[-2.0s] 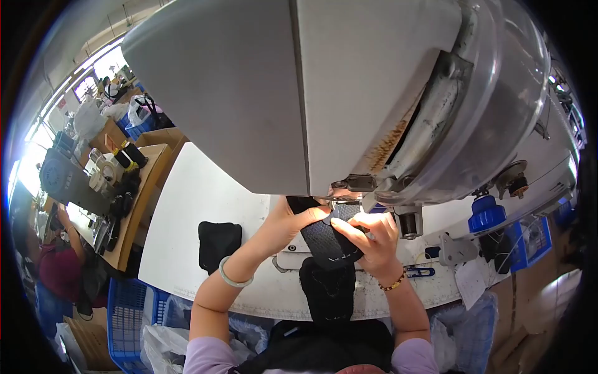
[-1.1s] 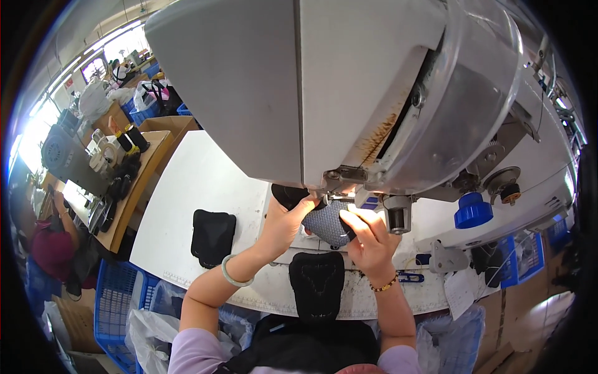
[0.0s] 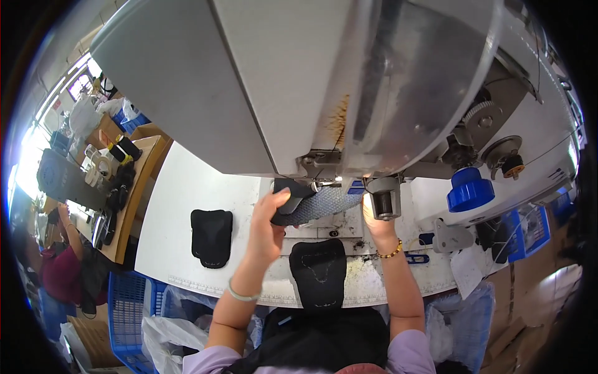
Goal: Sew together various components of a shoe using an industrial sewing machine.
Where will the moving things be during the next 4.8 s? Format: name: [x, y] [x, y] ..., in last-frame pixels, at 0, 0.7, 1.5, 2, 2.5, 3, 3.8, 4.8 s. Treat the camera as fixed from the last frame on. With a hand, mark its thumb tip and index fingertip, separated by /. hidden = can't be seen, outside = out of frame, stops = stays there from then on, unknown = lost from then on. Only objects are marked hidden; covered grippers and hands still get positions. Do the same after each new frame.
black mesh shoe tongue with patch: [318, 201] [313, 207] [306, 206] [319, 204] [322, 207] [314, 201] [321, 198] [325, 193]
left hand: [281, 192]/[292, 190] [309, 201]/[305, 194] [264, 219]/[260, 197] [311, 221]/[320, 210] [308, 217]/[318, 203] [295, 207]/[309, 194] [293, 199]/[309, 190] [303, 214]/[315, 198]
right hand: [356, 197]/[368, 174] [358, 198]/[363, 198] [337, 219]/[335, 214] [347, 217]/[345, 215] [344, 219]/[336, 213] [333, 218]/[323, 207] [331, 216]/[330, 209] [337, 203]/[336, 192]

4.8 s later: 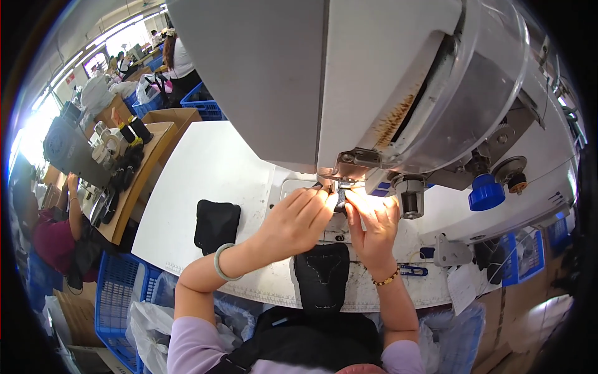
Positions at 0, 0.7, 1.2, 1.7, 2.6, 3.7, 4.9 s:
black mesh shoe tongue with patch: [340, 196] [332, 215] [334, 213] [331, 205] [318, 191] [312, 203] [323, 211]
left hand: [316, 214]/[331, 200] [310, 224]/[330, 205] [314, 217]/[330, 197] [312, 202]/[324, 191] [316, 172]/[319, 163] [318, 183]/[325, 182] [323, 212]/[326, 200]
right hand: [349, 207]/[350, 196] [334, 238]/[335, 230] [345, 229]/[340, 223] [343, 221]/[340, 212] [342, 214]/[344, 202] [337, 218]/[337, 204] [350, 224]/[349, 214]

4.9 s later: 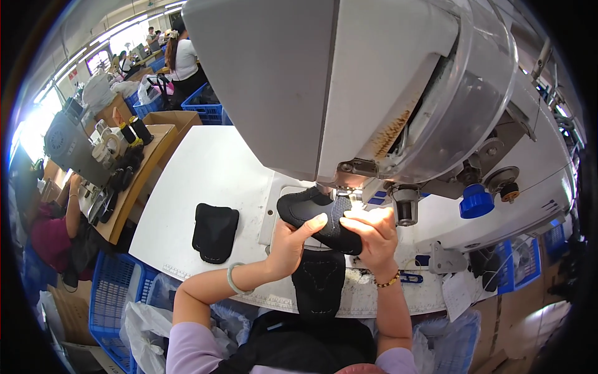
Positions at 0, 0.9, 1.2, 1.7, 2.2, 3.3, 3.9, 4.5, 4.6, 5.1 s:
black mesh shoe tongue with patch: [320, 218] [327, 219] [323, 219] [326, 215] [214, 224] [213, 231] stops
black mesh shoe tongue: [319, 284] [319, 284] [319, 284] [319, 284] [319, 284] [328, 254] [328, 247] [325, 253] [324, 252] [310, 225]
dark gray three-lobed patch: hidden hidden hidden hidden [380, 223] [331, 248] [331, 235] [328, 244] [327, 242] [317, 220]
left hand: [320, 219]/[323, 207] [325, 206]/[322, 196] [316, 197]/[325, 200] [311, 189]/[320, 188] [209, 208]/[208, 212] [326, 246]/[331, 234] [326, 235]/[332, 234] [323, 235]/[329, 233] [323, 233]/[329, 231] [298, 205]/[307, 204]
right hand: [346, 231]/[345, 222] [359, 225]/[354, 213] [351, 229]/[344, 218] [366, 224]/[369, 221] [378, 233]/[387, 226] [329, 263]/[337, 258] [338, 236]/[348, 242] [360, 239]/[370, 242] [353, 248]/[356, 248] [327, 244]/[319, 223]

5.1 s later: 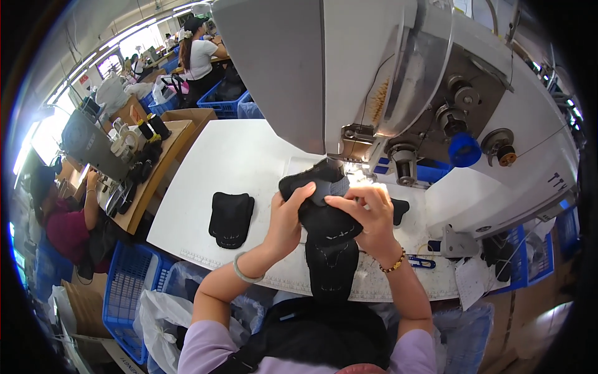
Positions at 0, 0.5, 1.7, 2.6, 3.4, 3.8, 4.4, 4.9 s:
black mesh shoe tongue: [322, 201] [334, 198] [337, 192] [341, 188] [336, 193] [335, 196] [330, 191] [336, 188]
dark gray three-lobed patch: [327, 191] [333, 179] [334, 181] [316, 184] [319, 198] [326, 197] [335, 196] [338, 195]
left hand: [311, 184]/[319, 185] [327, 170]/[333, 171] [329, 172]/[333, 166] [332, 179]/[337, 174] [327, 180]/[330, 171] [332, 185]/[332, 180] [317, 194]/[317, 193] [325, 201]/[336, 190]
right hand: [339, 223]/[330, 201] [344, 212]/[345, 189] [366, 213]/[355, 196] [380, 186]/[381, 178] [384, 190]/[388, 185] [379, 195]/[386, 188] [359, 213]/[352, 206] [357, 207]/[353, 201]

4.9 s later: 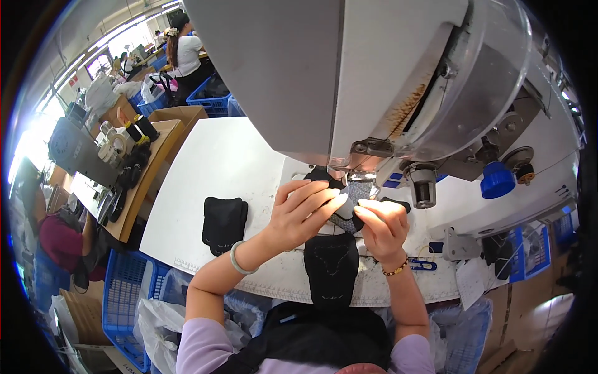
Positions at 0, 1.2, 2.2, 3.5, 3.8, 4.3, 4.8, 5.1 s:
left hand: [326, 211]/[338, 200] [325, 197]/[335, 189] [320, 199]/[335, 190] [314, 208]/[337, 193] [312, 211]/[335, 195] [331, 222]/[342, 197] [326, 215]/[345, 196] [327, 206]/[336, 191]
right hand: [359, 216]/[356, 212] [354, 219]/[347, 208] [346, 216]/[349, 207] [359, 209]/[359, 198] [339, 223]/[340, 219] [355, 227]/[355, 224] [361, 219]/[356, 214] [358, 216]/[356, 208]

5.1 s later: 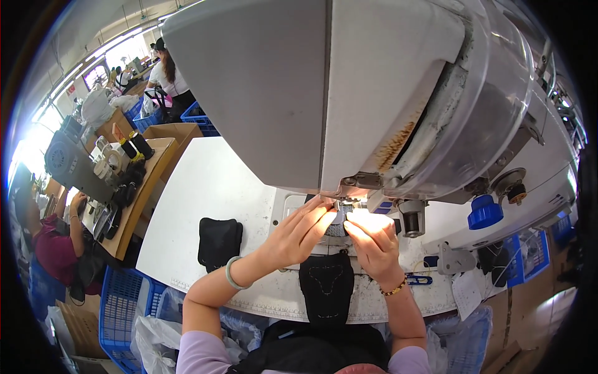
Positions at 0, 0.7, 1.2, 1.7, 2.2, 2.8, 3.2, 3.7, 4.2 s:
black mesh shoe tongue: [336, 222] [327, 212] [314, 208] [318, 219] [316, 219] [328, 229] [336, 237] [337, 234] [329, 228]
dark gray three-lobed patch: hidden hidden hidden hidden hidden [317, 223] [325, 225] [326, 222] [329, 208]
left hand: [320, 226]/[328, 211] [301, 207]/[306, 194] [318, 191]/[325, 185] [317, 196]/[327, 194] [316, 207]/[322, 203] [320, 222]/[324, 211] [343, 237]/[341, 226] [343, 231]/[339, 221] [326, 210]/[328, 209]
right hand: [351, 234]/[348, 227] [345, 233]/[345, 224] [346, 230]/[347, 220] [337, 238]/[329, 228] [336, 238]/[327, 228] [351, 242]/[342, 235] [360, 237]/[361, 229] [363, 235]/[362, 223] [369, 238]/[354, 228]

